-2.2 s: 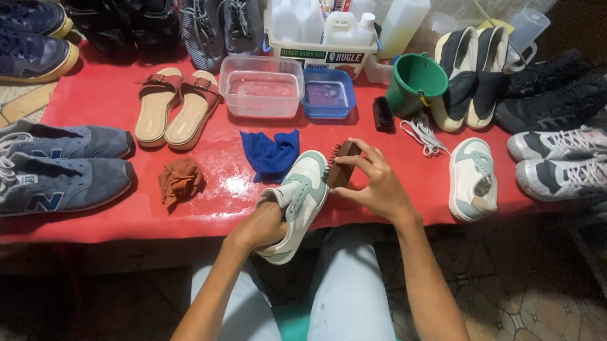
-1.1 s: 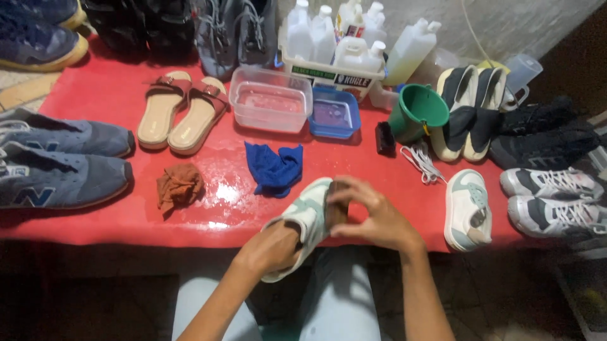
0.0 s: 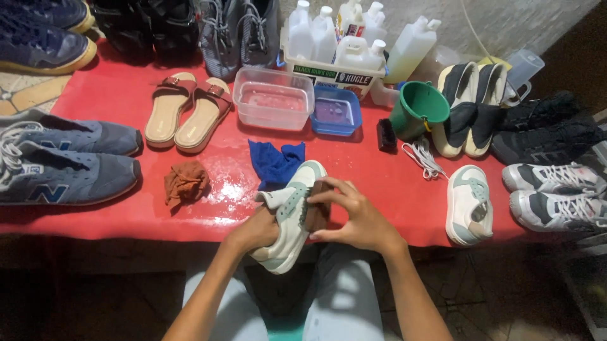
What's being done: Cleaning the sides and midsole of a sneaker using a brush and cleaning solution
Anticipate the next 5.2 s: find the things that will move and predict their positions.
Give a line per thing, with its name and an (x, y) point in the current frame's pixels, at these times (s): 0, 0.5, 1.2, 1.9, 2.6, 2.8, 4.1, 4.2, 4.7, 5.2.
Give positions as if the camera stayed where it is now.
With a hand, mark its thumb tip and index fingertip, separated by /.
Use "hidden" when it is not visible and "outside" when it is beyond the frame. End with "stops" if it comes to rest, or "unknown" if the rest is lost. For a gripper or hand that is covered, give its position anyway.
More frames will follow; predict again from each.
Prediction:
brown wooden scrub brush: (318, 207) (316, 198) (324, 191) (317, 213) (325, 199) (324, 215) (325, 196) (318, 213) (321, 202) (330, 192)
left hand: (293, 226)/(295, 216) (292, 225)/(303, 198) (293, 226)/(304, 206) (298, 224)/(311, 201) (297, 221)/(304, 204) (300, 221)/(305, 203) (301, 223)/(306, 216) (299, 227)/(302, 221) (303, 232)/(293, 235) (308, 229)/(296, 233)
right hand: (312, 240)/(310, 201) (310, 228)/(311, 192) (309, 218)/(318, 178) (312, 248)/(312, 204) (317, 234)/(316, 199) (320, 243)/(315, 207) (318, 225)/(321, 188) (314, 246)/(310, 202) (310, 223)/(316, 184) (320, 215)/(324, 183)

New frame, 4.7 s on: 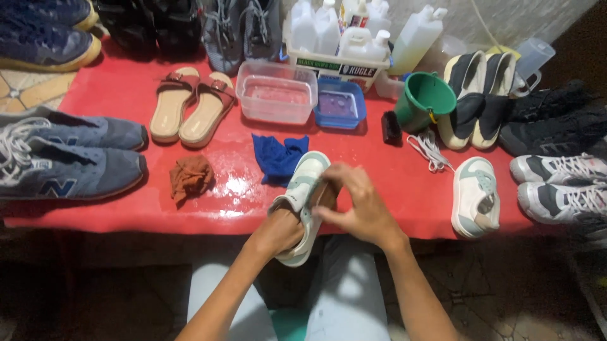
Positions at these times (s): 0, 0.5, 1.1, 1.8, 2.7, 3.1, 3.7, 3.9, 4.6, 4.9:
brown wooden scrub brush: (324, 193) (333, 184) (332, 180) (328, 193) (329, 200) (328, 190) (325, 185) (322, 194) (317, 213) (305, 229)
left hand: (306, 224)/(296, 227) (312, 221)/(300, 225) (311, 216)/(302, 219) (310, 216)/(302, 217) (309, 218)/(299, 222) (305, 215)/(306, 210) (298, 216)/(307, 200) (299, 215)/(306, 201) (295, 214)/(294, 214) (296, 215)/(296, 212)
right hand: (313, 214)/(319, 175) (323, 207)/(327, 174) (319, 206)/(323, 174) (316, 216)/(318, 181) (323, 229)/(318, 192) (315, 213)/(316, 180) (314, 213)/(316, 181) (312, 223)/(312, 191) (306, 236)/(315, 207) (287, 258)/(289, 228)

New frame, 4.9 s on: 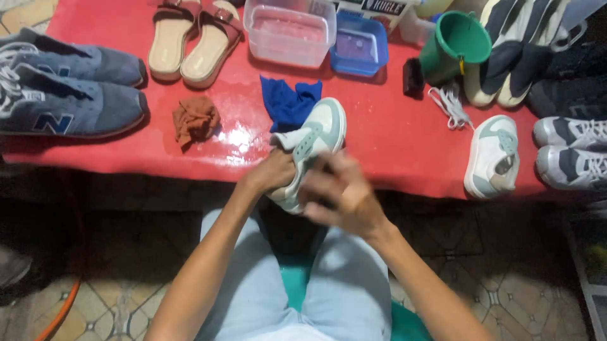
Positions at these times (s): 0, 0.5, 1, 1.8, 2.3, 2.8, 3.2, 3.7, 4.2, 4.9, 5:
white and mint green sneaker: (306, 154) (308, 154) (307, 154) (311, 153) (312, 158) (318, 157) (322, 158) (323, 159) (323, 159) (316, 159) (316, 159)
brown wooden scrub brush: (318, 180) (308, 190) (321, 171) (320, 188) (329, 170) (348, 138) (347, 128) (351, 118) (352, 116) (340, 136) (347, 125)
left hand: (306, 167)/(306, 164) (304, 163)/(311, 151) (305, 160)/(311, 151) (313, 166)/(321, 153) (310, 165)/(314, 155) (319, 170)/(316, 166) (322, 174)/(315, 170) (322, 176)/(315, 171) (318, 177)/(315, 171) (322, 173)/(315, 168) (317, 172)/(315, 165)
right hand: (298, 208)/(301, 178) (301, 221)/(296, 187) (304, 192)/(325, 157) (324, 187)/(327, 167) (320, 193)/(324, 161) (345, 165)/(344, 131) (341, 152)/(339, 119) (341, 143)/(342, 112) (342, 135)/(343, 104) (336, 162)/(331, 129) (338, 145)/(338, 115)

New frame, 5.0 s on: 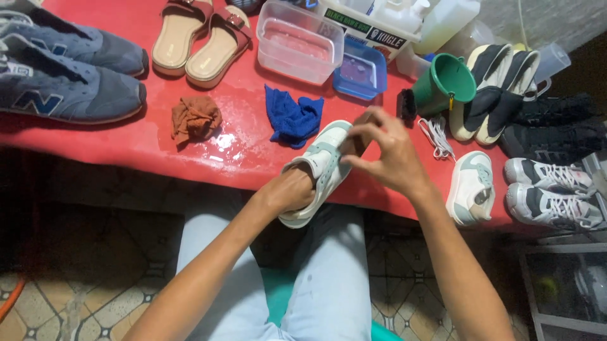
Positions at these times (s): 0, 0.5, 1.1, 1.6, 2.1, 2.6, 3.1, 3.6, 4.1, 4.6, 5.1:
brown wooden scrub brush: (354, 143) (339, 168) (351, 156) (338, 169) (319, 188) (333, 172) (355, 155) (352, 162) (359, 164) (353, 156) (341, 166)
left hand: (317, 185)/(314, 178) (316, 178)/(315, 175) (309, 179)/(322, 163) (312, 177)/(320, 164) (309, 176)/(319, 158) (309, 181)/(318, 164) (317, 186)/(319, 173) (313, 184)/(315, 174) (312, 191)/(309, 185) (314, 185)/(320, 170) (317, 185)/(321, 171)
right hand: (342, 161)/(347, 133) (329, 183)/(336, 154) (334, 176)/(349, 151) (319, 190)/(338, 167) (308, 214)/(316, 185) (323, 189)/(333, 157) (336, 173)/(346, 145) (340, 188)/(354, 134) (347, 185)/(359, 137) (336, 173)/(356, 128) (327, 188)/(340, 136)

